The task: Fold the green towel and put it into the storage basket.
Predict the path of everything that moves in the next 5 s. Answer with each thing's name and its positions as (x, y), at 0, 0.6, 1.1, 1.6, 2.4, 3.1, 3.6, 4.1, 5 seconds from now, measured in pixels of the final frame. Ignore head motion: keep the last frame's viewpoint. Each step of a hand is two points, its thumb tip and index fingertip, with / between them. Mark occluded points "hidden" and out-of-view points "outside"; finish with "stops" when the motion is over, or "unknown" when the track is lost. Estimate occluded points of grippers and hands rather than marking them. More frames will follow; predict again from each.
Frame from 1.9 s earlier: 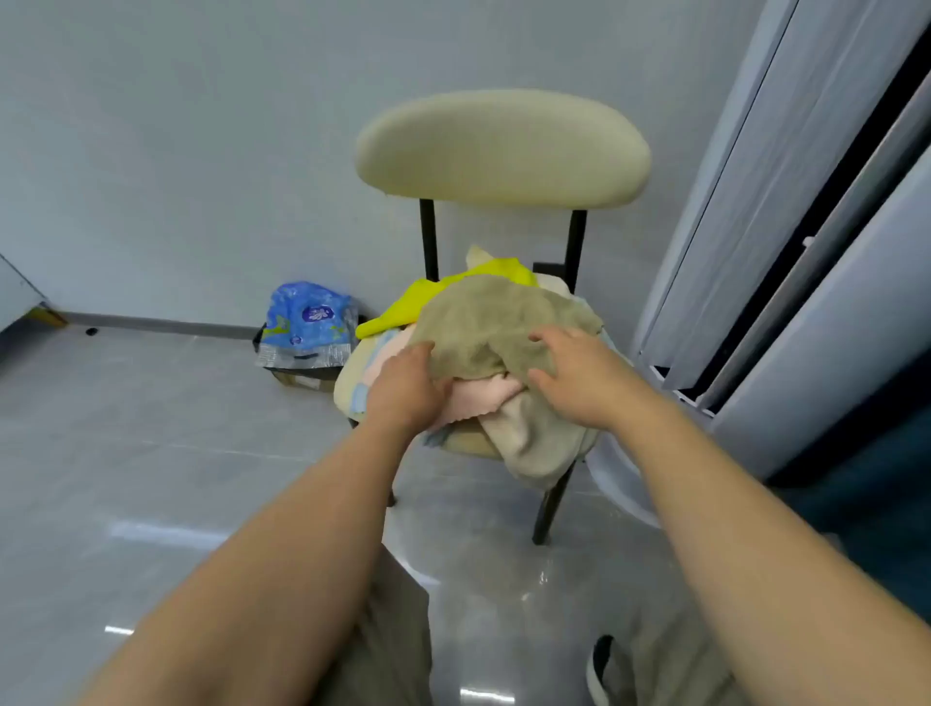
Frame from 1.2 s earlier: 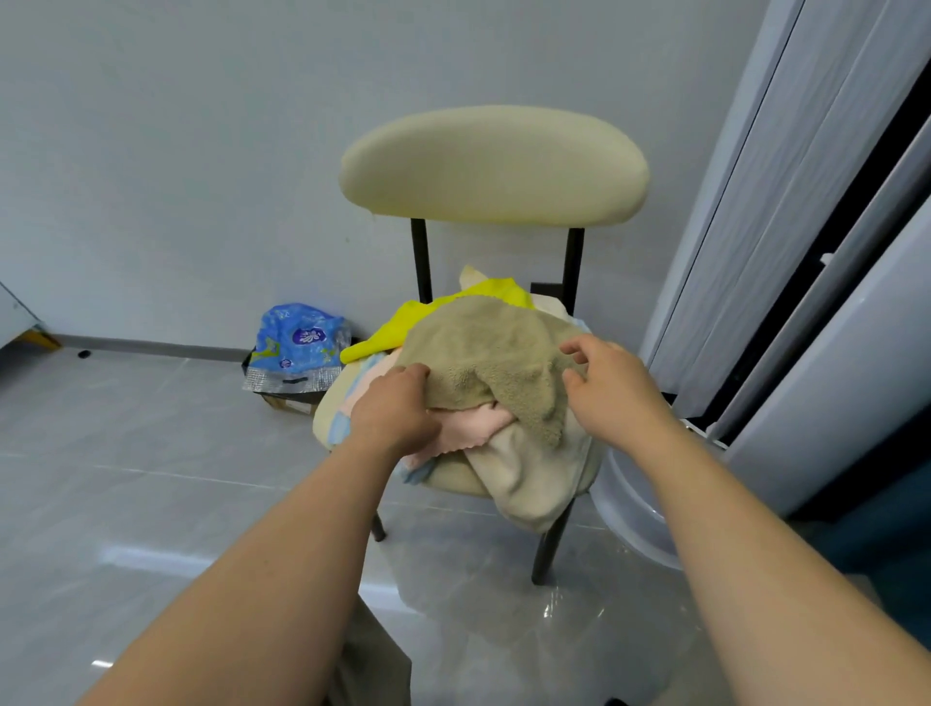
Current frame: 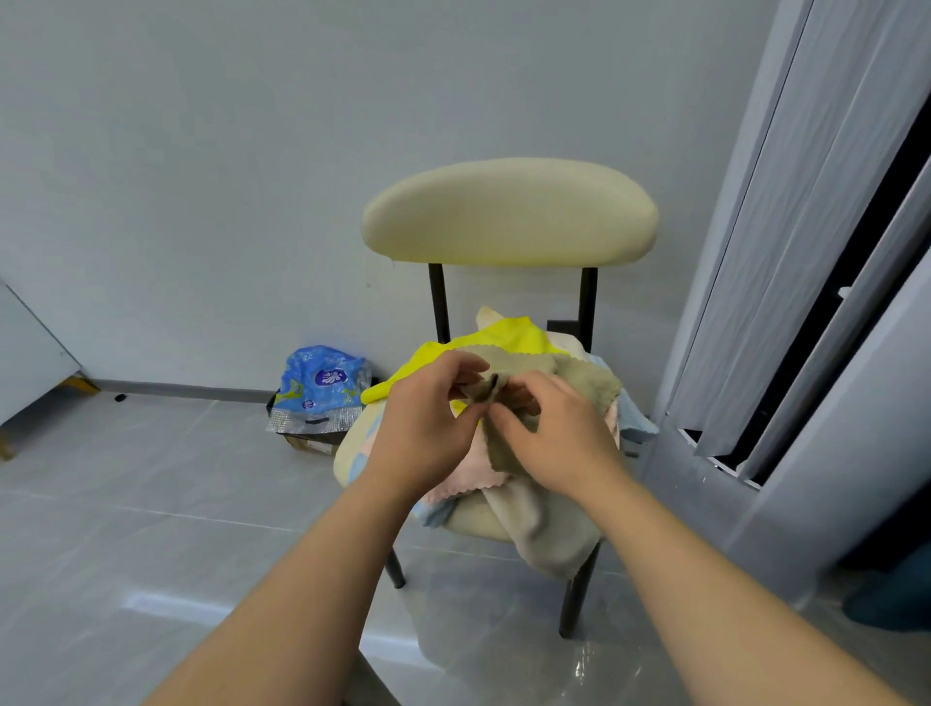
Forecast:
green floral towel: (531, 381) (536, 385) (525, 385) (540, 379) (530, 454) (513, 437) (517, 419) (531, 444) (517, 466)
left hand: (480, 404)/(485, 369) (447, 379)/(462, 357) (440, 353)/(437, 366) (413, 393)/(436, 373) (441, 432)/(438, 440) (437, 419)/(430, 430) (419, 389)/(420, 386) (404, 411)/(404, 396) (384, 437)/(395, 412)
right hand: (491, 407)/(503, 393) (539, 424)/(530, 420) (622, 391)/(600, 366) (639, 349)/(626, 364) (618, 447)/(629, 463) (579, 395)/(570, 393) (607, 384)/(612, 376) (635, 411)/(639, 375) (616, 414)/(622, 414)

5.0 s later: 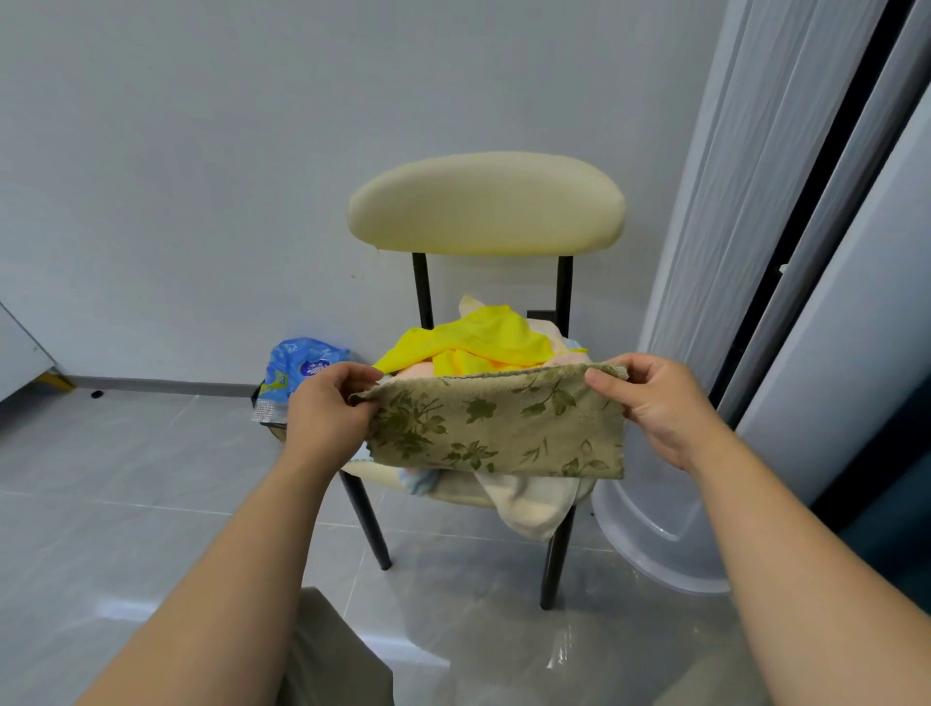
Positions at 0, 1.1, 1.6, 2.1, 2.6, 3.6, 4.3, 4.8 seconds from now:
green floral towel: (496, 422) (496, 432) (496, 411) (490, 351) (493, 384) (489, 373) (502, 392) (495, 408)
left hand: (372, 405)/(383, 381) (388, 419)/(404, 398) (387, 400)/(391, 397) (376, 332)/(389, 327) (409, 376)/(404, 390) (404, 365)/(410, 342) (430, 385)/(430, 335) (495, 409)/(494, 331)
right hand: (586, 378)/(591, 378) (596, 395)/(583, 384) (602, 369)/(603, 368) (598, 322)/(596, 317) (565, 400)/(579, 374) (583, 354)/(572, 326) (587, 364)/(582, 317) (512, 400)/(494, 332)

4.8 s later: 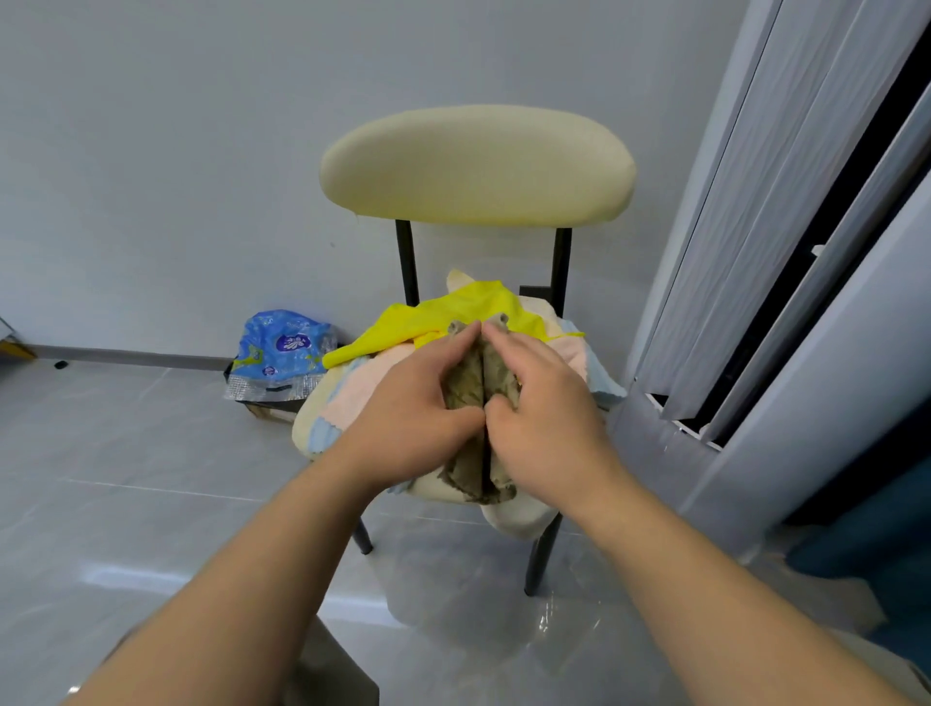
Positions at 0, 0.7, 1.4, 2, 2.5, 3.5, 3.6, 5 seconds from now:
green floral towel: (482, 408) (470, 435) (477, 442) (435, 416) (419, 440) (482, 417) (484, 415) (462, 412)
left hand: (481, 410)/(482, 317) (467, 396)/(480, 331) (464, 376)/(477, 363) (408, 343)/(424, 336) (428, 356)/(438, 346) (433, 380)/(440, 355) (449, 402)/(450, 363) (441, 372)/(470, 371)
right hand: (502, 399)/(483, 319) (494, 374)/(502, 334) (472, 379)/(502, 374) (461, 457)/(502, 459) (456, 440)/(481, 457) (522, 372)/(537, 360) (523, 368)/(534, 351) (522, 366)/(500, 334)

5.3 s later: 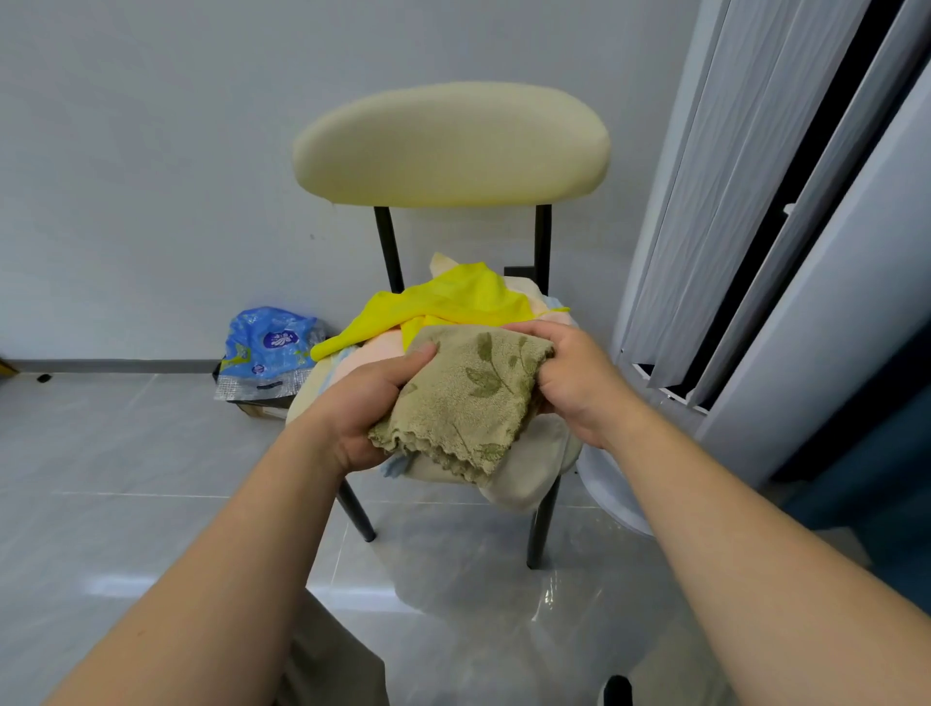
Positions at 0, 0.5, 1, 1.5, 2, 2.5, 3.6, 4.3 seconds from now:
green floral towel: (465, 397) (470, 412) (471, 388) (470, 391) (486, 399) (482, 401) (480, 362) (476, 361)
left hand: (437, 350)/(470, 365) (445, 358)/(467, 358) (422, 326)/(445, 337) (421, 319)/(430, 360) (438, 324)/(431, 363) (445, 342)/(451, 367) (438, 366)/(459, 349) (412, 371)/(423, 356)
right hand: (515, 365)/(490, 336) (496, 363)/(482, 342) (535, 297)/(481, 324) (519, 312)/(508, 355) (539, 306)/(532, 344) (529, 333)/(527, 342) (516, 359)/(507, 342) (536, 365)/(527, 345)

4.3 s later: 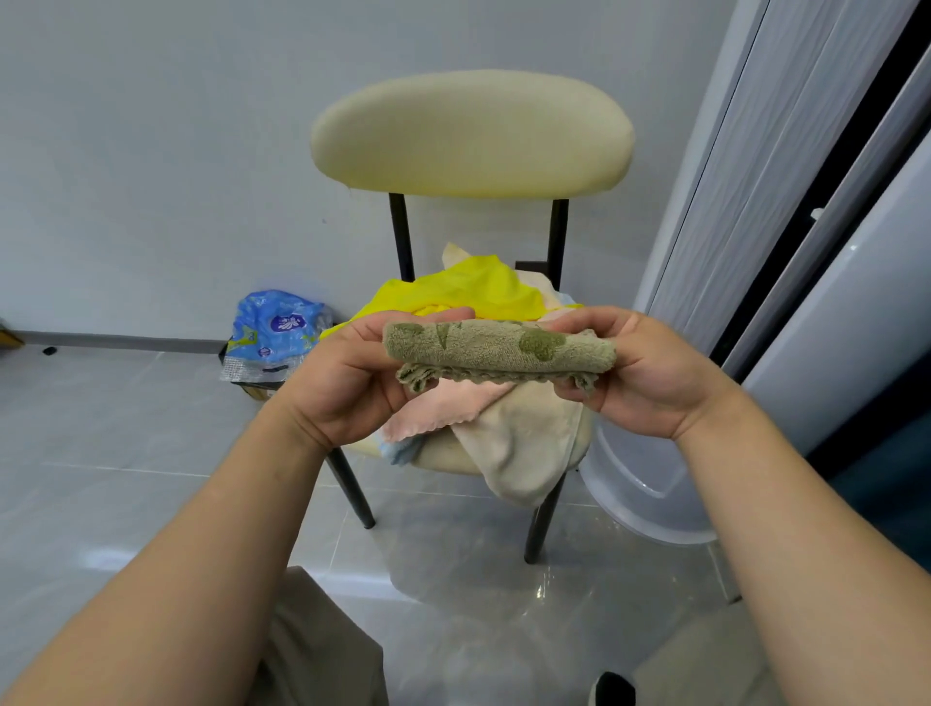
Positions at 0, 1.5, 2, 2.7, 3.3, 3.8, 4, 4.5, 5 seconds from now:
green floral towel: (498, 352) (273, 234) outside outside outside outside outside outside outside
left hand: (433, 359)/(446, 345) (192, 170)/(229, 245) outside outside outside outside outside outside outside
right hand: (556, 360)/(549, 339) (332, 140)/(331, 206) outside outside outside outside outside outside outside

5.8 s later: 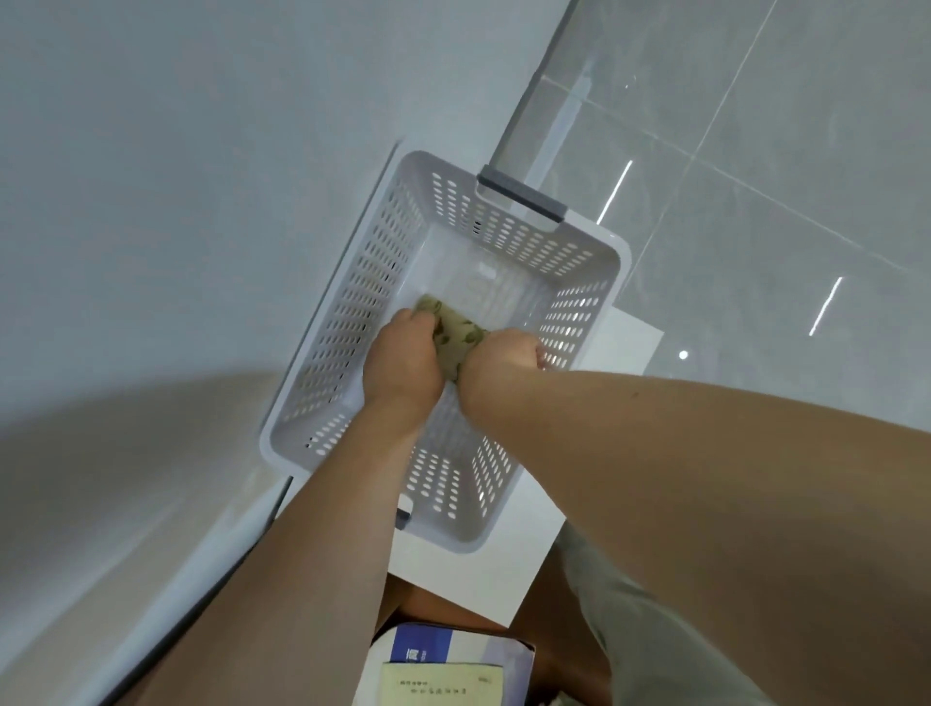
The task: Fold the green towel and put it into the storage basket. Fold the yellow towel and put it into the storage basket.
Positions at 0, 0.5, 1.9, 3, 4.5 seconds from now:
green floral towel: (455, 338) (498, 368) hidden hidden hidden
left hand: (417, 347)/(431, 325) (473, 400)/(485, 376) unknown
right hand: (484, 378)/(490, 370) (707, 420)/(627, 415) unknown

